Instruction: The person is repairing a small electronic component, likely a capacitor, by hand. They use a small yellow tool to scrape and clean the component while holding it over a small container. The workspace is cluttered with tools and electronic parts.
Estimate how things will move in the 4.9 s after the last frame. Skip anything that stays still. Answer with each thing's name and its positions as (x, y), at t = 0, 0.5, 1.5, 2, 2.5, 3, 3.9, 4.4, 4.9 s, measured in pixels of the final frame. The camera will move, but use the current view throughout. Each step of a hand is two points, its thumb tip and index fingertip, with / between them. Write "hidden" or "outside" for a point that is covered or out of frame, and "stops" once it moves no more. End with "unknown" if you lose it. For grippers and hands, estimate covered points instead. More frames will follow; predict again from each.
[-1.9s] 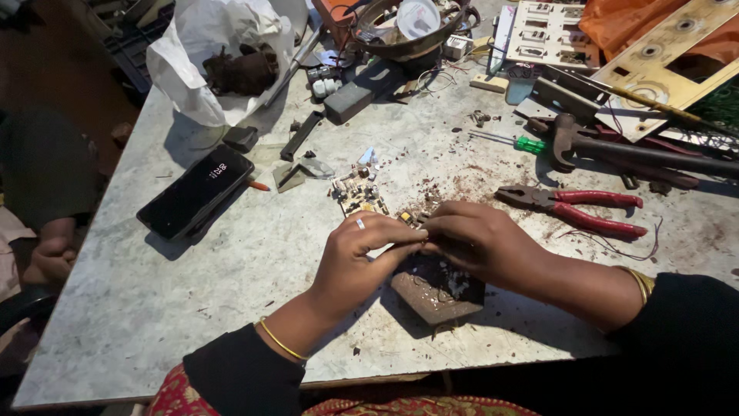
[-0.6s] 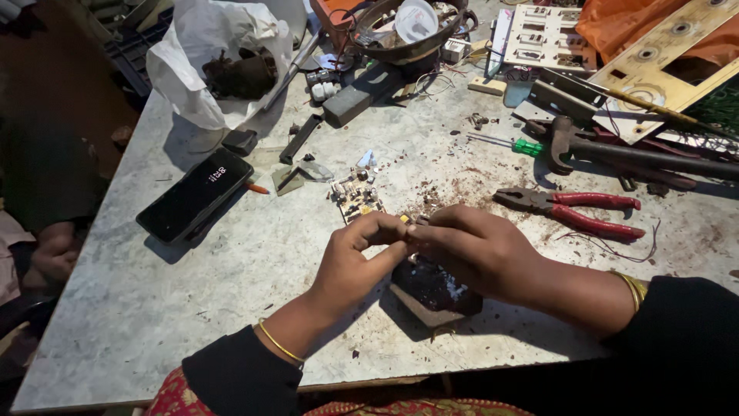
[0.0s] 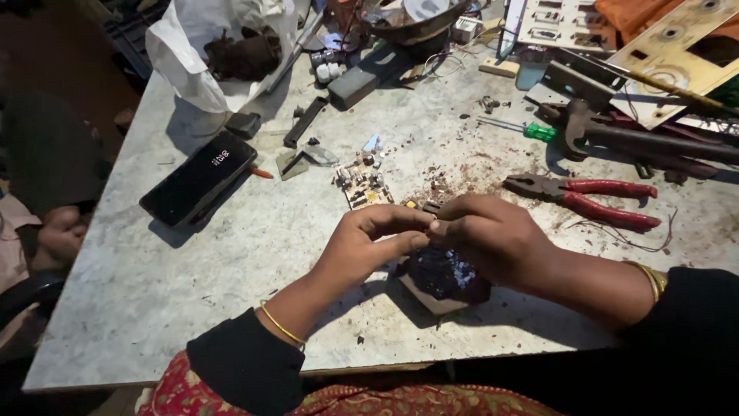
small yellow-taped transformer coil: (432, 229) (431, 231) (424, 235) (423, 235) (427, 228) (431, 220) (427, 245) (422, 224) (417, 223)
left hand: (420, 242)/(429, 224) (419, 249)/(426, 232) (419, 233)/(425, 220) (418, 240)/(416, 236) (416, 229)/(414, 231) (434, 260)/(434, 231) (423, 250)/(427, 221) (416, 244)/(423, 230) (411, 229)/(412, 214)
right hand: (441, 243)/(446, 230) (442, 246)/(455, 235) (439, 256)/(436, 235) (452, 247)/(438, 235) (443, 254)/(432, 230) (445, 232)/(431, 209) (449, 220)/(442, 208) (448, 225)/(435, 217) (443, 258)/(431, 244)

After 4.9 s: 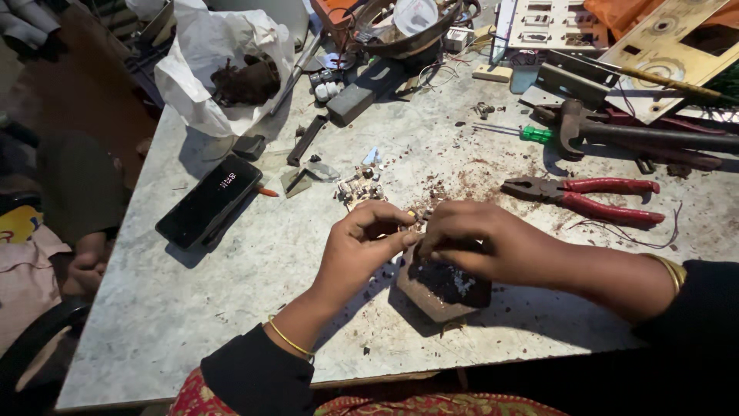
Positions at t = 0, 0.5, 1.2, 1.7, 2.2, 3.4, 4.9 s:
left hand: (409, 236)/(409, 221) (416, 246)/(419, 229) (421, 257)/(414, 232) (421, 246)/(412, 229) (414, 245)/(410, 230) (414, 242)/(416, 225) (403, 239)/(411, 220)
right hand: (441, 263)/(428, 250) (442, 252)/(427, 224) (438, 241)/(431, 223) (437, 230)/(424, 225) (439, 241)/(427, 242) (438, 244)/(428, 236) (444, 234)/(434, 221)

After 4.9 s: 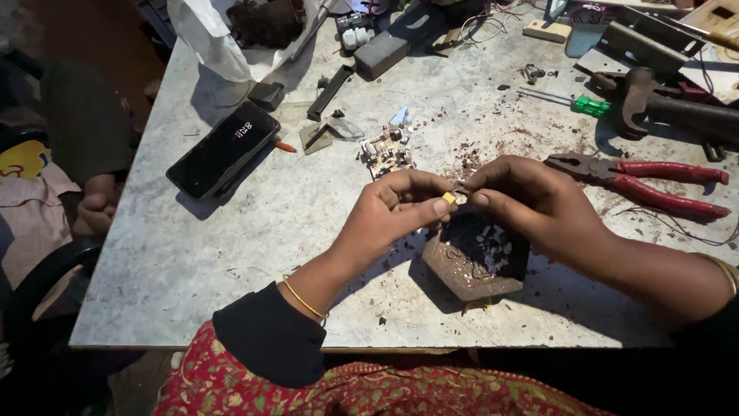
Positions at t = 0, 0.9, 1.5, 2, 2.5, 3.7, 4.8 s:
left hand: (439, 206)/(448, 187) (442, 210)/(455, 200) (443, 203)/(453, 194) (454, 221)/(458, 204) (450, 213)/(453, 197) (456, 223)/(454, 211) (440, 204)/(452, 186)
right hand: (483, 204)/(473, 189) (480, 204)/(467, 191) (478, 225)/(474, 193) (477, 216)/(480, 202) (475, 220)/(470, 185) (493, 229)/(468, 203) (483, 218)/(474, 186)

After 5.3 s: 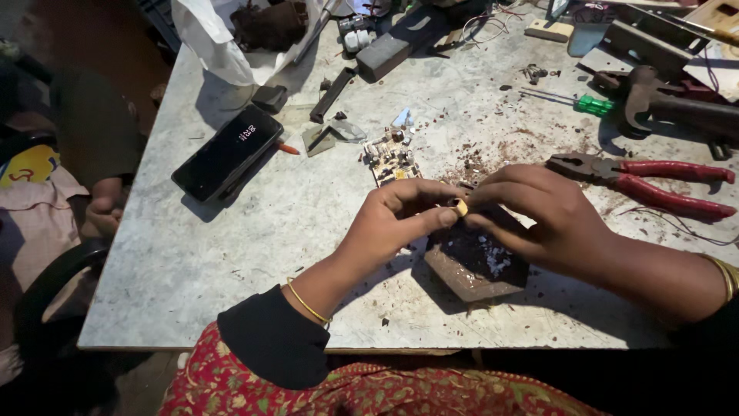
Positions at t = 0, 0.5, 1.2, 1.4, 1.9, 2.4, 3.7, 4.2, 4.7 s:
small yellow-taped transformer coil: (458, 208) (461, 209) (462, 220) (461, 224) (463, 209) stops
left hand: (447, 217)/(459, 197) (451, 222)/(459, 197) (458, 232)/(460, 211) (459, 235)/(459, 213) (454, 223)/(460, 203) (450, 227)/(454, 201) (449, 222)/(458, 196) (449, 214)/(463, 194) (453, 222)/(460, 200)
right hand: (475, 225)/(475, 200) (477, 217)/(472, 210) (477, 230)/(475, 212) (477, 234)/(477, 220) (483, 231)/(482, 206) (477, 226)/(478, 206) (483, 222)/(475, 203) (475, 223)/(477, 196) (475, 225)/(473, 204)

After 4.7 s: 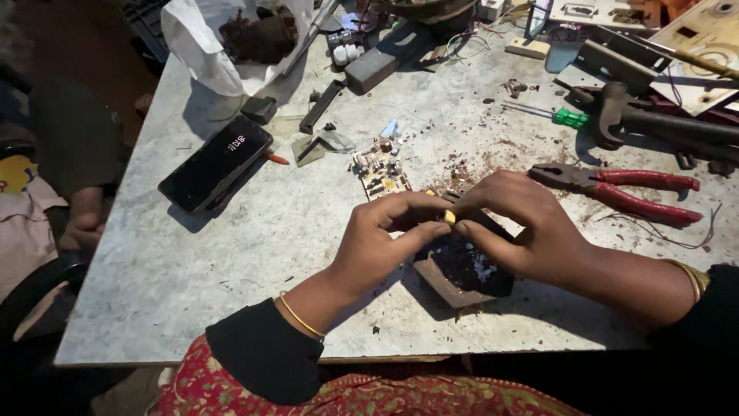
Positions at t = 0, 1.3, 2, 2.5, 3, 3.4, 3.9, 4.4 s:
small yellow-taped transformer coil: (448, 217) (449, 217) (449, 216) (449, 219) (449, 220) (453, 229) (463, 243) (453, 217)
left hand: (442, 229)/(447, 207) (434, 226)/(449, 206) (438, 227)/(448, 207) (439, 227)/(449, 206) (444, 237)/(443, 217) (452, 250)/(447, 229) (456, 254)/(460, 232) (443, 230)/(448, 209)
right hand: (463, 231)/(460, 211) (475, 222)/(462, 209) (468, 228)/(461, 208) (465, 237)/(464, 216) (471, 232)/(463, 215) (471, 237)/(470, 220) (472, 251)/(475, 221) (477, 234)/(472, 211)

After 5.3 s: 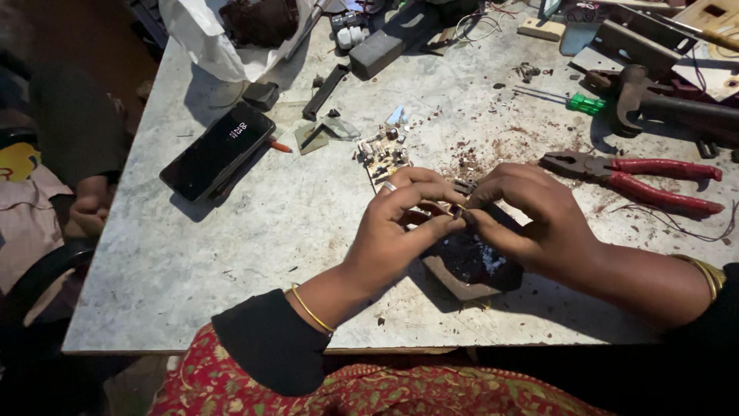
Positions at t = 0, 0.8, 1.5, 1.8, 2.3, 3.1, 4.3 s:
left hand: (452, 224)/(458, 205) (452, 224)/(463, 188) (447, 212)/(460, 194) (448, 210)/(458, 192) (440, 214)/(455, 194) (452, 234)/(464, 209) (451, 222)/(465, 204)

